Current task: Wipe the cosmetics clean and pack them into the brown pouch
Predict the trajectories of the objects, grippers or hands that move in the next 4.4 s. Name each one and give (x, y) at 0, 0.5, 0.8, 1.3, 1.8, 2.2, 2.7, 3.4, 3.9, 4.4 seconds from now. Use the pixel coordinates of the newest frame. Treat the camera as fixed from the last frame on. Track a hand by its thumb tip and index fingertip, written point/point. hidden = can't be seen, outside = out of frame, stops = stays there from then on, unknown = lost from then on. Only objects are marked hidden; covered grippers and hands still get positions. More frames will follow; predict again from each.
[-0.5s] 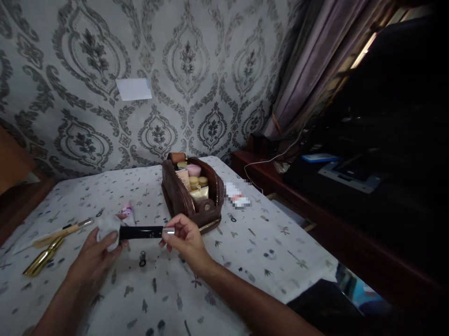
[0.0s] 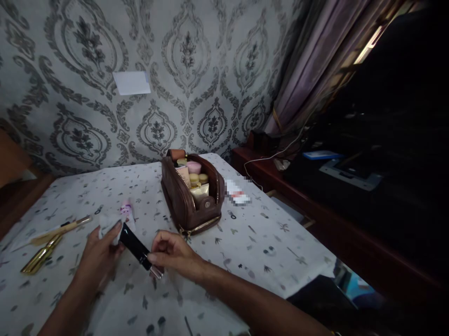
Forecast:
black cosmetic tube with silver cap: (140, 251) (148, 253) (153, 245) (152, 254) (146, 256) (150, 248) (151, 245) (148, 236) (137, 243) (132, 244)
white wipe: (117, 230) (129, 233) (141, 227) (150, 229) (136, 232) (150, 232) (144, 242) (126, 250) (117, 247) (117, 246)
right hand: (146, 261)/(154, 252) (147, 252)/(158, 245) (148, 250)/(163, 247) (156, 236)/(159, 237) (156, 239)/(156, 244) (156, 241)/(157, 244) (161, 237)/(161, 242) (165, 232)/(162, 223) (153, 248)/(148, 240) (142, 272)/(133, 262)

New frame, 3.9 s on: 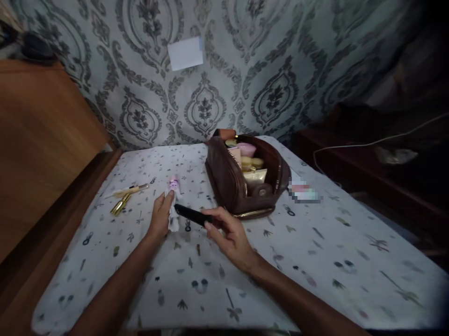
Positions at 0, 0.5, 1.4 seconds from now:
black cosmetic tube with silver cap: (191, 215) (185, 215) (240, 181)
white wipe: (173, 214) (172, 213) (210, 234)
left hand: (176, 189)/(175, 199) (169, 187)/(181, 199) (219, 219)/(217, 224)
right hand: (206, 223)/(200, 215) (194, 240)/(187, 230) (283, 210)/(276, 187)

